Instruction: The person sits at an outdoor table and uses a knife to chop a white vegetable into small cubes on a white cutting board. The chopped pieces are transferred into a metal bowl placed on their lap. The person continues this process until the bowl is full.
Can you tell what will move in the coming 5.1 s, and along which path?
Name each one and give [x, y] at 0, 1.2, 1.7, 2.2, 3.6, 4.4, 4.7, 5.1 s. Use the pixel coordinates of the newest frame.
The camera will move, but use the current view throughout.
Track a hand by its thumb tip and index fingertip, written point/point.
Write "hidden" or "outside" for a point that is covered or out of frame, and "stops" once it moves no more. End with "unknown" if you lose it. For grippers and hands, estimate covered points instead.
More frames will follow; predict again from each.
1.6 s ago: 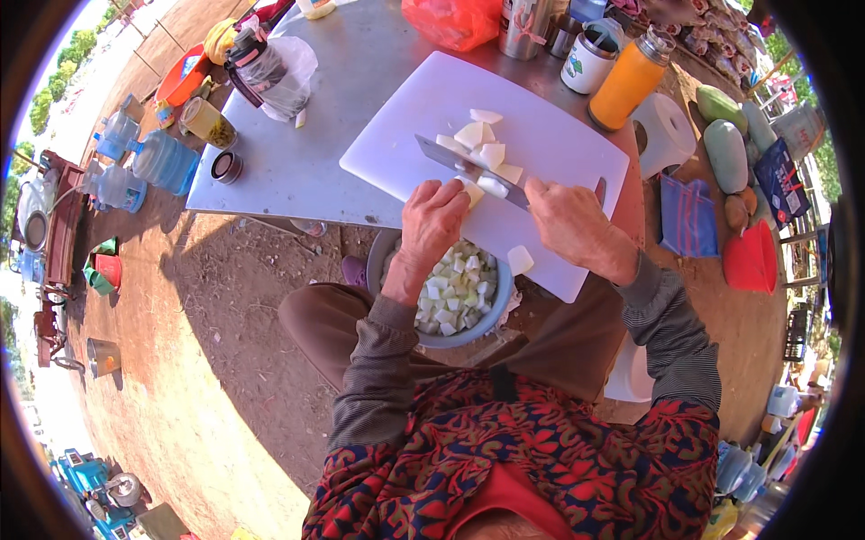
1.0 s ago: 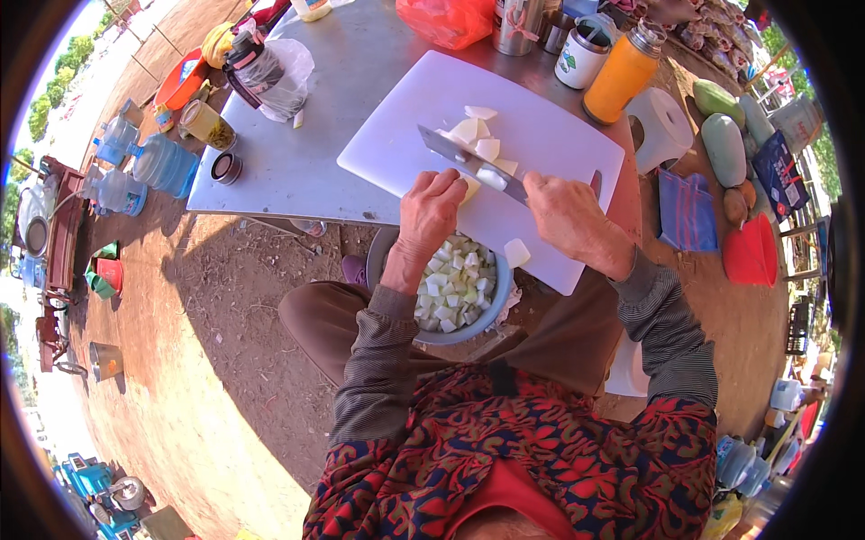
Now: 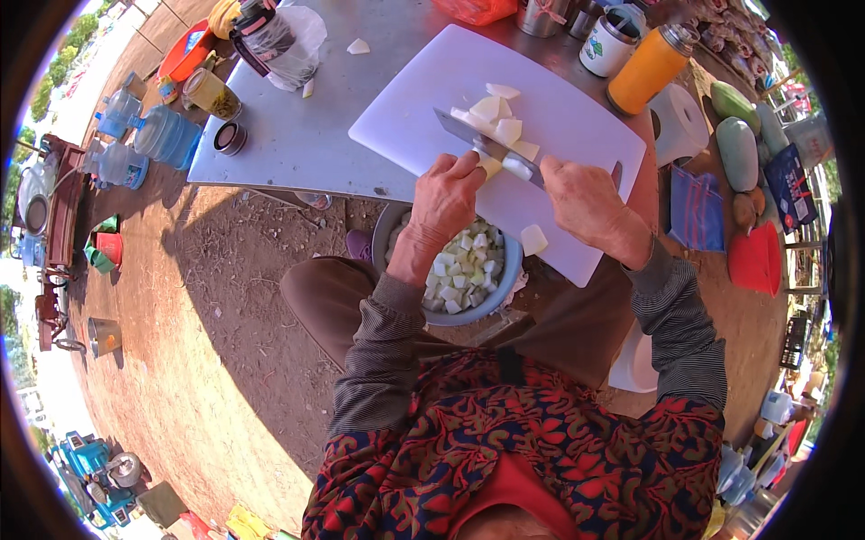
steel cleaver: [492, 148] [486, 131] [488, 129] [484, 138] [510, 79] [516, 138] [506, 191] [486, 191]
pile of white vegetable chunks: [496, 119] [496, 119] [496, 119] [496, 119] [496, 119] [497, 156] [478, 196] [455, 247]
left hand: [469, 185]/[480, 177] [469, 181]/[477, 176] [469, 178]/[479, 168] [464, 181]/[475, 171] [435, 130]/[408, 108] [471, 154]/[465, 136] [453, 201]/[444, 176] [423, 222]/[420, 201]
right hand: [554, 185]/[553, 177] [532, 168]/[533, 159] [534, 167]/[538, 160] [535, 176]/[535, 167] [564, 118]/[565, 113] [564, 179]/[563, 172] [547, 227]/[544, 220] [540, 242]/[547, 240]

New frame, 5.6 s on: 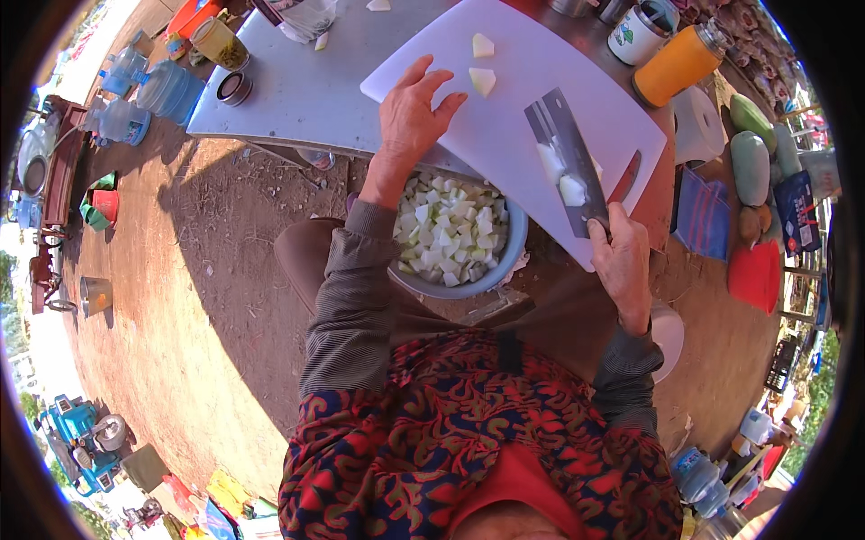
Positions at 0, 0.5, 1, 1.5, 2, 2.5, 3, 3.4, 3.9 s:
steel cleaver: [569, 167] [574, 171] [565, 173] [575, 178] [575, 182] [568, 173] [511, 201] [477, 200] [469, 233]
white vegetable chunk: [378, 4] [378, 4] [378, 4] [378, 4] [391, 2] [350, 84] hidden hidden hidden
left hand: [462, 98]/[450, 75] [492, 104]/[497, 85] [447, 220]/[459, 207] [328, 50]/[327, 42] [375, 16]/[383, 8] [336, 91]/[345, 83] [408, 199]/[393, 178] [520, 269]/[494, 193] [371, 220]/[372, 175]
right hand: [594, 221]/[604, 225] [595, 223]/[606, 227] [593, 227]/[606, 230] [599, 229]/[609, 228] [598, 233]/[609, 232] [594, 224]/[606, 221] [540, 257]/[555, 258] [502, 270]/[512, 273] [510, 281]/[515, 278]

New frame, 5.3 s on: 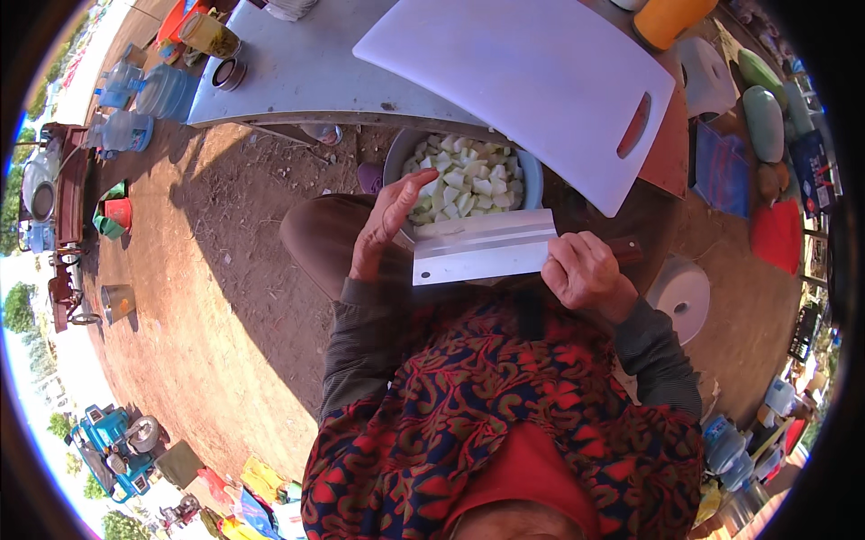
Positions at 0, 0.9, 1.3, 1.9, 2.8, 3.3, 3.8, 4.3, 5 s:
steel cleaver: [487, 247] [552, 52] stops
blue-grey basin of chopped vegetable: [462, 184] [462, 184] [458, 184] [465, 256] [399, 211] [393, 205] [399, 202] [363, 240] [278, 264]
left hand: [418, 187]/[435, 175] [363, 182]/[372, 163] [390, 161]/[389, 166] [405, 223]/[395, 222] [329, 231]/[324, 238] [329, 243]/[326, 248] [346, 247]/[345, 253] [271, 280]/[266, 290] [217, 382]/[221, 396]
right hand: [554, 256]/[566, 268] [574, 97]/[600, 85] [508, 233]/[517, 230] [549, 224]/[552, 230] [456, 169]/[466, 177] [444, 159]/[454, 166] [422, 134]/[436, 126] [416, 167]/[427, 176] [256, 126]/[271, 130]

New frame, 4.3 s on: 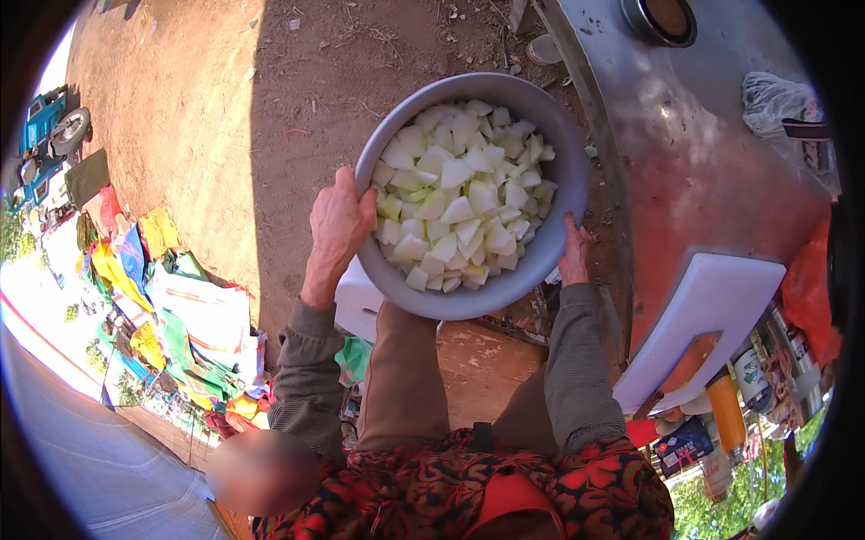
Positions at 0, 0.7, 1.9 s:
blue-grey basin of chopped vegetable: [469, 194] [418, 269] hidden
left hand: [371, 194]/[352, 190] [258, 324]/[248, 324] [71, 83]/[77, 98]
right hand: [570, 210]/[564, 214] [621, 282]/[615, 278] unknown

